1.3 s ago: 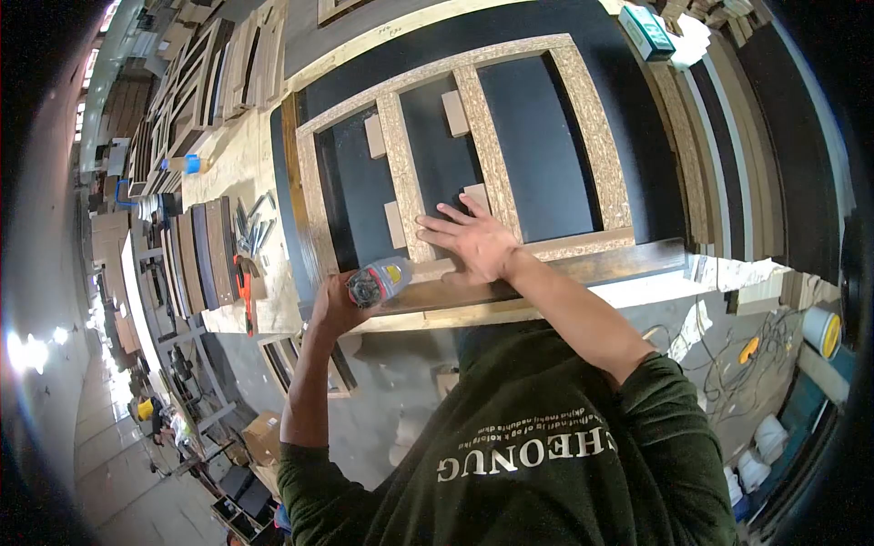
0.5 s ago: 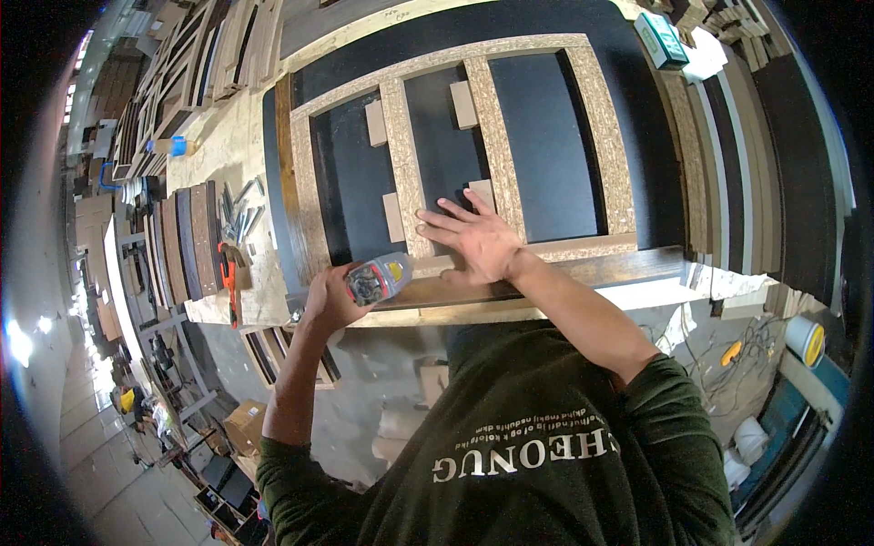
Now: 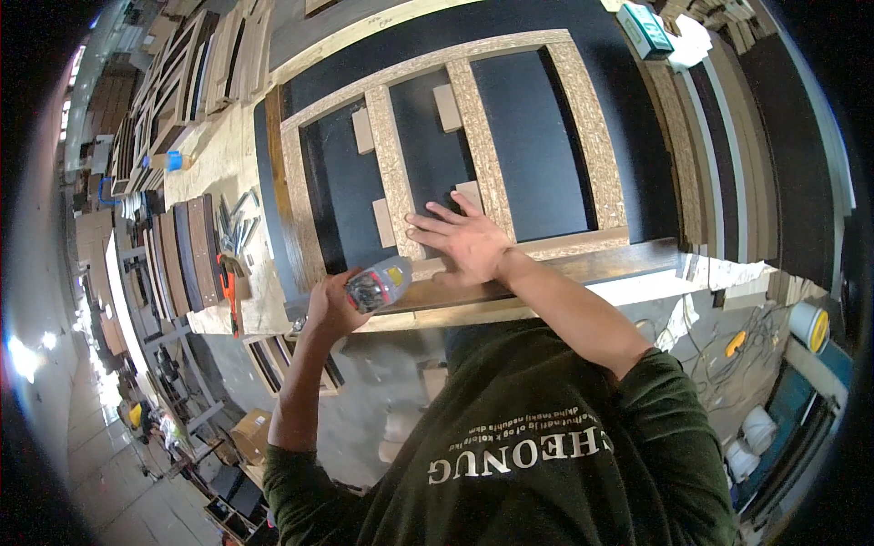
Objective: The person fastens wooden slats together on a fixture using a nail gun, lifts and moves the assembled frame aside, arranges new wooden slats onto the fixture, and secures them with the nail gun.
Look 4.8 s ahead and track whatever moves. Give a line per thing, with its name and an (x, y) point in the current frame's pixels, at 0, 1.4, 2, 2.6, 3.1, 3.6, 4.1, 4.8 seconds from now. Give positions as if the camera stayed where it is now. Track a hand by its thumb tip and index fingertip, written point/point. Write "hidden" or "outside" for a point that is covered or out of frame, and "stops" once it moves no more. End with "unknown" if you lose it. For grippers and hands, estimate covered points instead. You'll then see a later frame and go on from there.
gray pneumatic nail gun: (378, 285) (423, 270) (446, 262) (451, 265) (457, 264) (456, 263) (445, 295) (544, 249)
left hand: (374, 306)/(365, 276) (426, 292)/(413, 268) (444, 285)/(437, 251) (449, 288)/(442, 255) (457, 287)/(447, 251) (451, 286)/(448, 252) (452, 327)/(441, 286) (544, 274)/(535, 245)
right hand: (441, 276)/(415, 229) (592, 169)/(603, 132) unknown

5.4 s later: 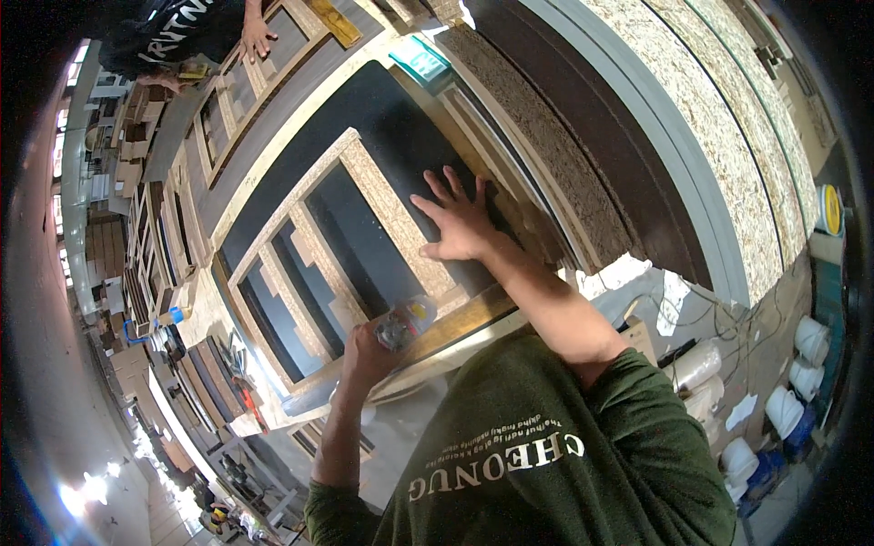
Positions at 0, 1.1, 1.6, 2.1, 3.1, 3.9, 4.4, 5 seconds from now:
gray pneumatic nail gun: (404, 324) (410, 323) (416, 316) (396, 334) (311, 445) (214, 408) (216, 304) (222, 300)
left hand: (417, 341)/(397, 320) (412, 333)/(403, 316) (421, 336)/(411, 313) (408, 355)/(391, 340) (320, 452)/(314, 443) (224, 421)/(211, 405) (217, 318)/(215, 310) (223, 311)/(218, 306)
right hand: (427, 251)/(418, 194) (425, 254)/(416, 196) (426, 252)/(416, 196) (828, 381)/(830, 349) (334, 376)/(306, 337) (274, 257)/(260, 230) (273, 252)/(271, 235) (271, 254)/(268, 237)

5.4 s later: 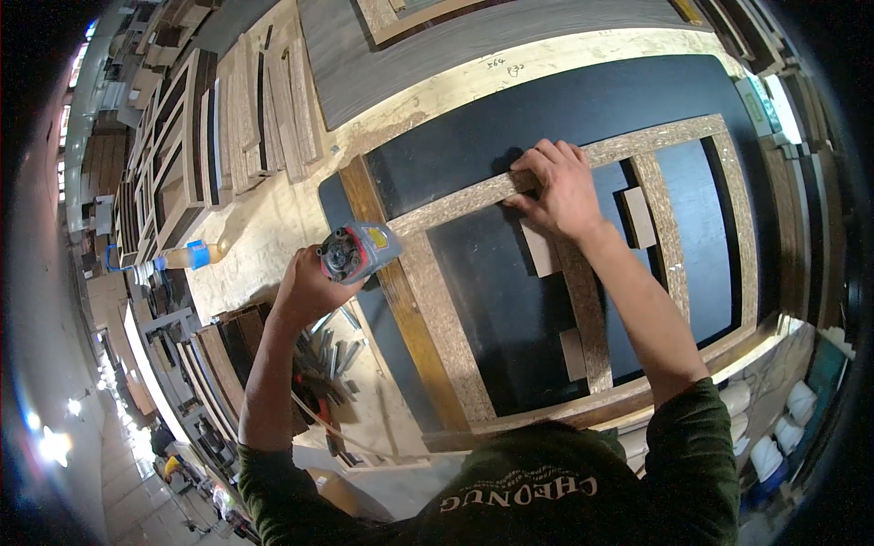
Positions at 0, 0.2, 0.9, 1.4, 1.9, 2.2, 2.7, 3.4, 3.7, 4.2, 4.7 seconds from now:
gray pneumatic nail gun: (359, 251) (363, 248) (373, 241) (377, 254) (403, 481) (444, 469) (522, 436) (465, 205) (481, 196) (483, 191) (489, 194)
left hand: (361, 276)/(350, 261) (366, 275)/(356, 259) (376, 260)/(371, 246) (395, 292)/(373, 271) (440, 497)/(420, 438) (525, 452)/(484, 405) (527, 468)/(497, 431) (464, 235)/(436, 213) (489, 225)/(463, 210) (498, 223)/(476, 206) (496, 222)/(480, 209)
right hand: (516, 196)/(524, 168) (514, 196)/(524, 166) (514, 193)/(521, 166) (501, 200)/(511, 170) (554, 187)/(560, 135) (656, 189)/(665, 145) (704, 161)/(708, 126) (690, 133)/(690, 115) stops

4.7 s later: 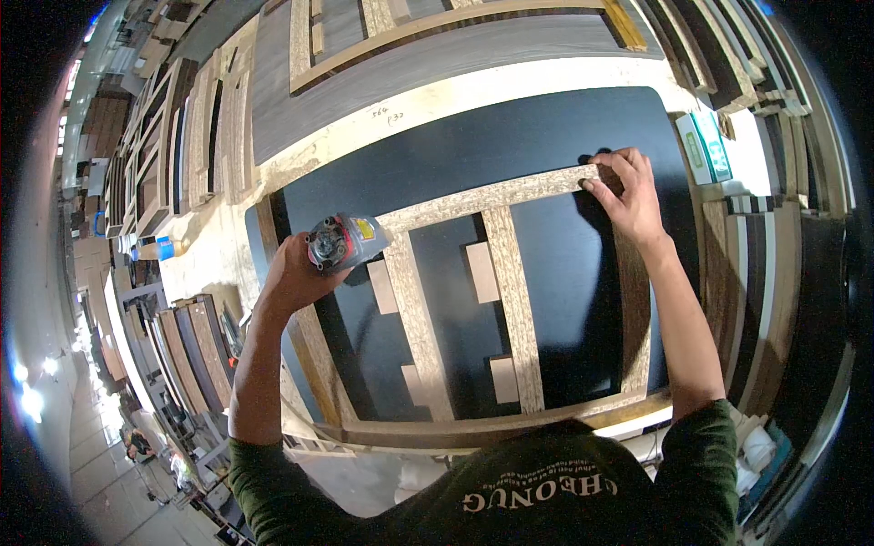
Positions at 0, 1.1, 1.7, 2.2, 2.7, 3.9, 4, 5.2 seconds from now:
gray pneumatic nail gun: (345, 242) (404, 225) (424, 207) (439, 202) (453, 198) (581, 163) (583, 163) (558, 221)
left hand: (347, 266)/(338, 253) (408, 257)/(395, 229) (422, 237)/(409, 216) (436, 230)/(427, 206) (452, 229)/(444, 204) (567, 194)/(549, 171) (569, 192)/(551, 169) (537, 268)/(523, 229)
right hand: (591, 183)/(600, 161) (598, 178)/(595, 163) (595, 178)/(595, 164) (595, 180)/(595, 165) (595, 180)/(595, 166) (616, 184)/(606, 159) (616, 184)/(606, 158) (625, 178)/(620, 145)

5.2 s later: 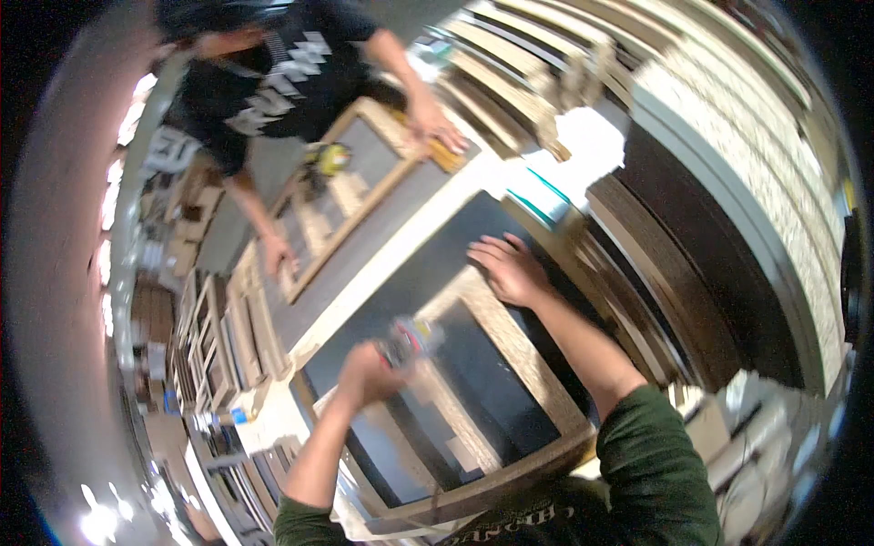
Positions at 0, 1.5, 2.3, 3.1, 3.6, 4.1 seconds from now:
gray pneumatic nail gun: (408, 343) (323, 501) stops
left hand: (412, 374)/(399, 354) (387, 467)/(358, 465) (388, 468)/(359, 468) (386, 473)/(358, 473) (391, 477)/(363, 477) (384, 473)/(359, 473)
right hand: (490, 273)/(469, 255) (530, 412)/(535, 388) (536, 373)/(558, 343) (535, 374)/(559, 352) stops

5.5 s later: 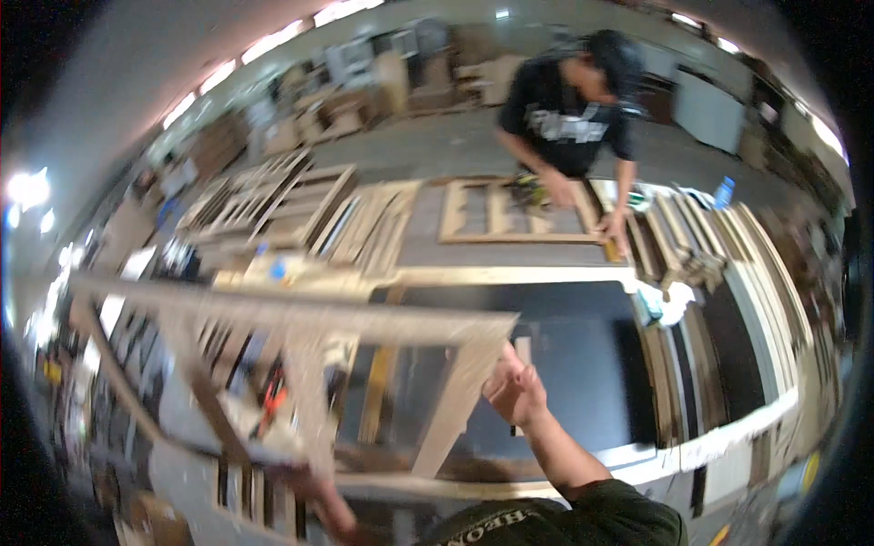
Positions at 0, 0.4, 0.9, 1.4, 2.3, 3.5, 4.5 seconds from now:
wooden frame with two crossbars: (280, 382) (291, 393) (283, 353) (225, 453) (270, 464) (232, 449) (279, 466)
left hand: (271, 475)/(274, 479) (305, 433)/(303, 432) (299, 462)/(294, 458) (289, 536)/(301, 538) (293, 511)/(295, 518) (262, 453)/(251, 452) (297, 510)/(297, 518)
right hand: (530, 369)/(478, 332) (456, 437)/(433, 377) (431, 420)/(426, 389) (277, 450)/(251, 400) (305, 443)/(306, 437) (249, 440)/(259, 442) (305, 444)/(312, 436)

